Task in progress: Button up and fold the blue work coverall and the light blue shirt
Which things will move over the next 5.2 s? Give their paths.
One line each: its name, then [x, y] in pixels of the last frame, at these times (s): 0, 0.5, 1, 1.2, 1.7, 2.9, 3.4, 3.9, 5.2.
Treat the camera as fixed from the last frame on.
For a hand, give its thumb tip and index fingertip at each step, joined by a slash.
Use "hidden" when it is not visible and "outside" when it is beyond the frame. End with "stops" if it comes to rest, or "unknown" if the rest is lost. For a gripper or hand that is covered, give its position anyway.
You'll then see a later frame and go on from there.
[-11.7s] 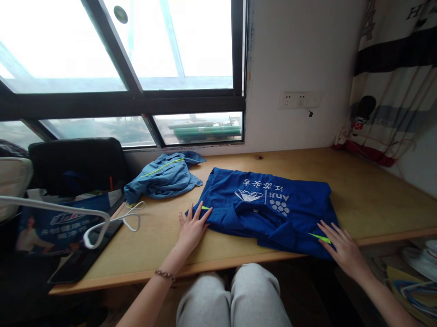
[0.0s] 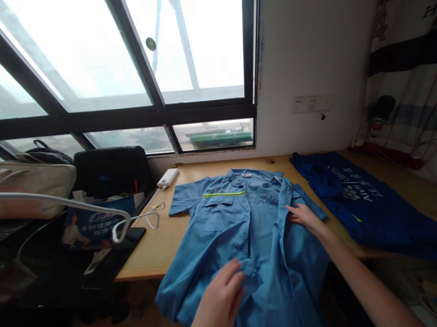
left hand: [235, 280]/[241, 265] [210, 301]/[210, 259] [235, 219]/[234, 211] [255, 190]/[251, 184] [238, 181]/[245, 183] [243, 193]/[244, 193] [247, 197]/[242, 199] [245, 194]/[242, 194] [243, 194]/[239, 192]
right hand: [286, 207]/[287, 208] [244, 198]/[245, 192] [256, 203]/[253, 200] [245, 222]/[242, 224] [301, 188]/[304, 188] unknown

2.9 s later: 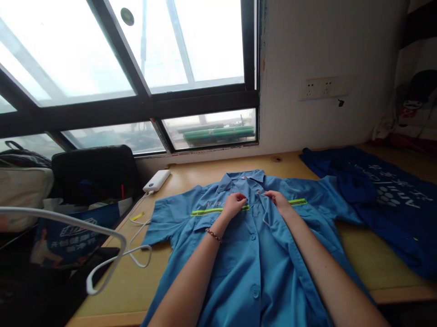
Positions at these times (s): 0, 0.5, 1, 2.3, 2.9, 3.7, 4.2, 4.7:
light blue shirt with neon stripe: [254, 250] [255, 253] [253, 253] [254, 253] [253, 253] [250, 239] [250, 240] [251, 243]
left hand: [246, 200]/[247, 200] [250, 205]/[245, 207] [248, 202]/[244, 202] [246, 201]/[241, 199] [246, 200]/[239, 196] [244, 187]/[240, 182] [245, 206]/[245, 195] [246, 213]/[244, 211]

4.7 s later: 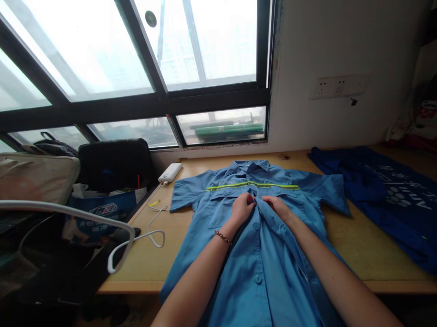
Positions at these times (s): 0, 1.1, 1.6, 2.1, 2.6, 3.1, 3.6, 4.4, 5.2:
light blue shirt with neon stripe: [259, 230] [259, 230] [259, 231] [259, 231] [255, 223] [254, 220] [254, 215] stops
left hand: [254, 204]/[252, 202] [255, 199]/[249, 199] [256, 199]/[247, 196] [258, 202]/[252, 195] [254, 189]/[250, 184] [253, 186]/[250, 182] [253, 183]/[250, 178] [256, 208]/[252, 206] [259, 201]/[255, 202]
right hand: [262, 199]/[256, 198] [257, 204]/[257, 201] [256, 205]/[253, 195] [257, 205]/[256, 194] [261, 213]/[259, 211] [263, 213]/[260, 210] unknown

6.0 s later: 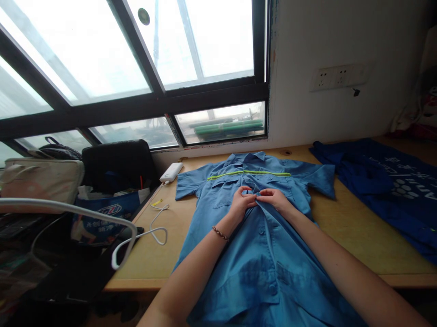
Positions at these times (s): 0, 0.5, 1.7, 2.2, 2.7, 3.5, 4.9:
light blue shirt with neon stripe: [258, 213] [258, 213] [257, 199] [255, 201] stops
left hand: [257, 195]/[251, 190] [258, 197]/[253, 189] [260, 199]/[259, 189] [263, 207]/[259, 205] [264, 204]/[259, 203] [260, 197]/[253, 198] [260, 201]/[254, 196]

